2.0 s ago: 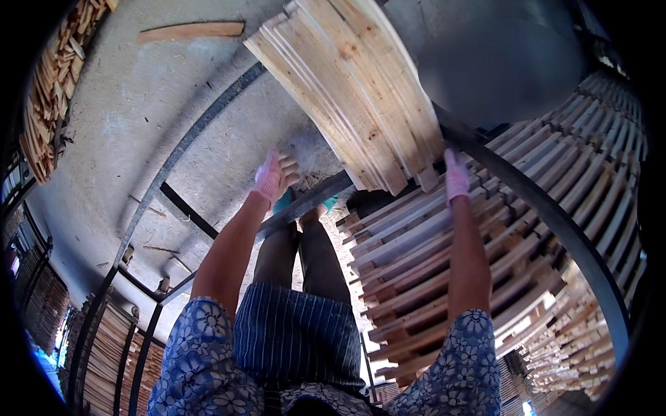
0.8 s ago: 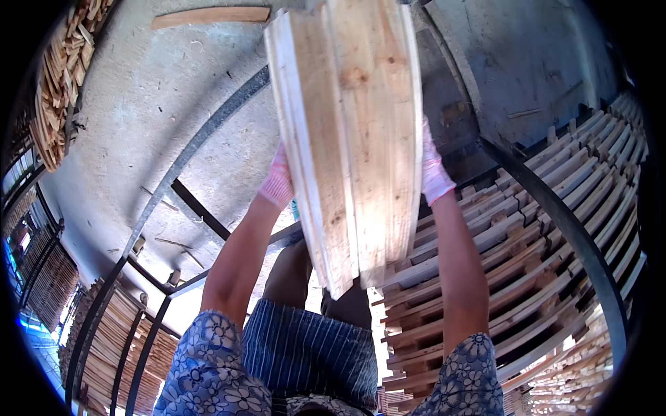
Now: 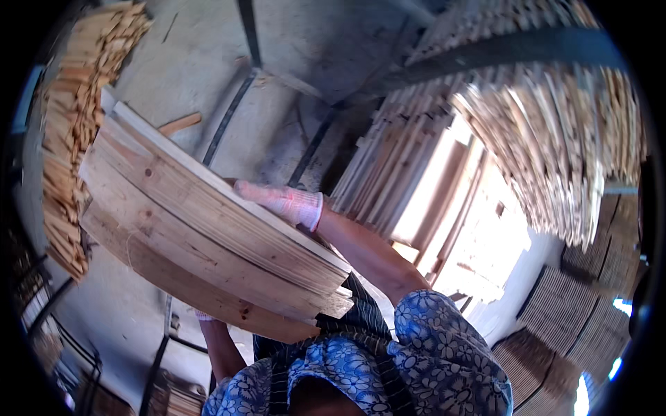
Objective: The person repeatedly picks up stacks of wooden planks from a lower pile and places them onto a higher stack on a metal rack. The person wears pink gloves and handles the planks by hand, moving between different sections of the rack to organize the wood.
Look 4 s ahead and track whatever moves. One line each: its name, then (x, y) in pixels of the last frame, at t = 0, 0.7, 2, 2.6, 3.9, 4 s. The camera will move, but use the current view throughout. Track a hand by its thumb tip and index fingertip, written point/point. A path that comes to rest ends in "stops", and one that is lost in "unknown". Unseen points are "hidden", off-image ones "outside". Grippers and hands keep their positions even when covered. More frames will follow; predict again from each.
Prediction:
bundle of wooden planks: (208, 224) (420, 287) (483, 263) (490, 268) (484, 264) (483, 264)
tan wooden plank: hidden (433, 207) (433, 207) (400, 187) (410, 187) (410, 187)
pale wooden plank: hidden (449, 219) (449, 219) (449, 219) (425, 204) (435, 205)
right hand: (250, 186)/(237, 191) (470, 293)/(425, 259) (498, 286)/(504, 283) (484, 289)/(496, 279) (476, 287)/(492, 278) (473, 286)/(490, 277)

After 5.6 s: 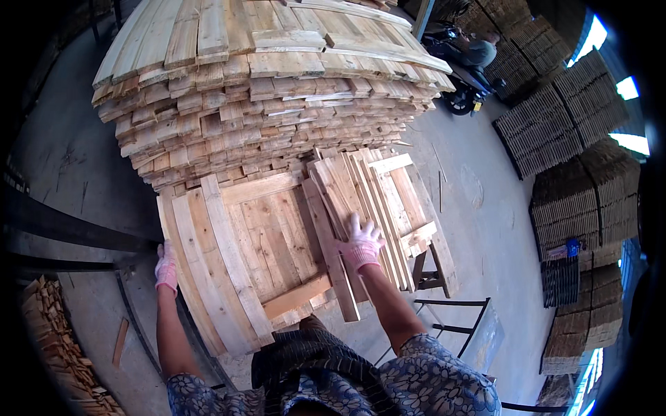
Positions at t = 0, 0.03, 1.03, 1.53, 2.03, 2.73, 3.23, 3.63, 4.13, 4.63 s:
bundle of wooden planks: (356, 224) (357, 223) (361, 230) (362, 229) (345, 223) (355, 229) (359, 228) (362, 229) (371, 228) (361, 216)
narrow wooden plank: hidden hidden (308, 231) (308, 236) (275, 250) (256, 252) (247, 257) stops
whitish wooden plank: hidden hidden hidden hidden hidden hidden (334, 238) (325, 243) (293, 255) (289, 241)
knotty tan wooden plank: hidden hidden hidden hidden hidden hidden hidden (333, 228) (333, 228) (314, 230)
left hand: (176, 248)/(165, 250) (178, 243)/(162, 246) (328, 230)/(297, 219) (320, 235)/(296, 218) (224, 262)/(201, 256) (196, 286)/(178, 285) (321, 251)/(303, 244) (335, 236)/(313, 237) (301, 265)/(278, 245) (296, 243)/(273, 234)
right hand: (324, 250)/(343, 222) (340, 247)/(364, 220) (370, 239)/(383, 217) (367, 248)/(376, 223) (297, 249)/(310, 224) (257, 262)/(271, 234) (359, 228)/(367, 207) (397, 218)/(403, 201) (388, 220)/(396, 199) (304, 235)/(312, 209)

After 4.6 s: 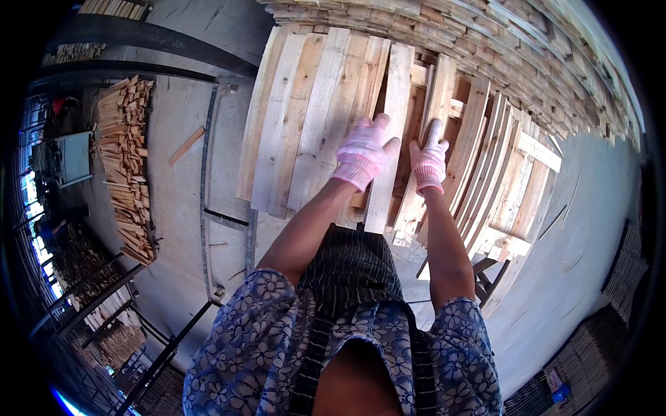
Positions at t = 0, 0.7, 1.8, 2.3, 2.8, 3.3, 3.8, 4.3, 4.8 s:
bundle of wooden planks: (481, 172) (474, 184) (490, 193) (493, 207) (493, 207) (501, 197) (502, 192) stops
knotty tan wooden plank: (428, 146) (403, 143) stops
pair of thin wooden slats: hidden hidden (313, 132) (337, 142) (276, 138) (309, 131) (340, 139) (230, 146) (243, 135)
left hand: (398, 143)/(380, 119) (301, 121)/(284, 98) (322, 135)/(294, 116) (347, 184)/(319, 150) (287, 157)/(264, 128) (317, 144)/(297, 118) (353, 159)/(336, 127) (237, 142)/(228, 126) (246, 136)/(230, 114)
right hand: (413, 143)/(439, 123) (461, 159)/(498, 149) (476, 188)/(503, 176) (407, 144)/(429, 131) (316, 144)/(333, 118) (459, 227)/(479, 214) (429, 169)/(447, 153) (431, 166)/(446, 153) (471, 173)/(489, 159)

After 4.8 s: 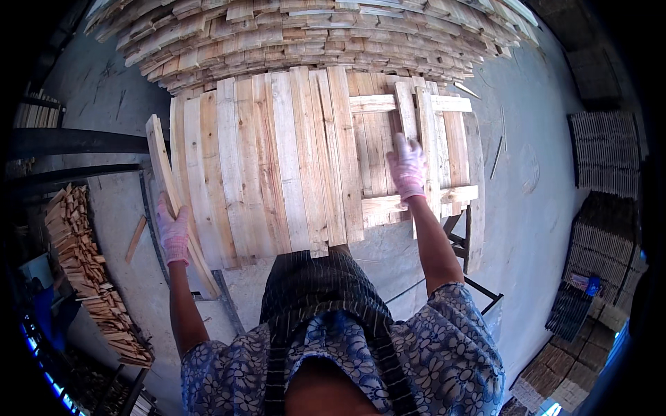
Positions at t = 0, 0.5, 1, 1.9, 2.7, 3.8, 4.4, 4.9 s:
bundle of wooden planks: (418, 146) (433, 161) (414, 154) stops
pair of thin wooden slats: (179, 208) (239, 189) (235, 256) (276, 260) (286, 251) (256, 268) (257, 226) (267, 220)
thin pale wooden slat: hidden hidden (285, 151) (237, 85) (252, 86) stops
left hand: (182, 208)/(162, 193) (254, 198)/(218, 188) (245, 254)/(247, 244) (300, 263)/(289, 252) (292, 247)/(291, 244) (290, 273)/(291, 258) (241, 230)/(242, 212) (230, 228)/(229, 208)
right hand: (389, 155)/(399, 135) (430, 159)/(442, 137) (297, 162)/(278, 139) (268, 92)/(246, 78) (286, 172)/(272, 156) (328, 281)/(303, 258) (310, 226)/(290, 220) (341, 182)/(335, 157)

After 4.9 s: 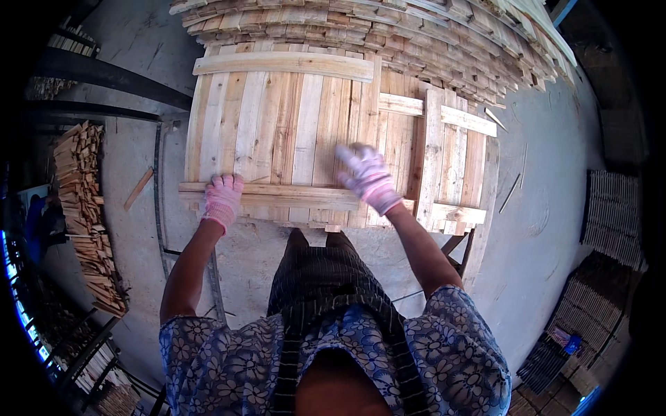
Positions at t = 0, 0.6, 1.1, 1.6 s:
bundle of wooden planks: (428, 161) (377, 142) stops
left hand: (230, 194)/(233, 174) (229, 197)/(232, 179) (263, 198)/(247, 175) (277, 220)/(270, 203)
right hand: (349, 171)/(349, 145) (374, 139)/(383, 123) (396, 197)/(401, 184) (409, 218)/(411, 211)

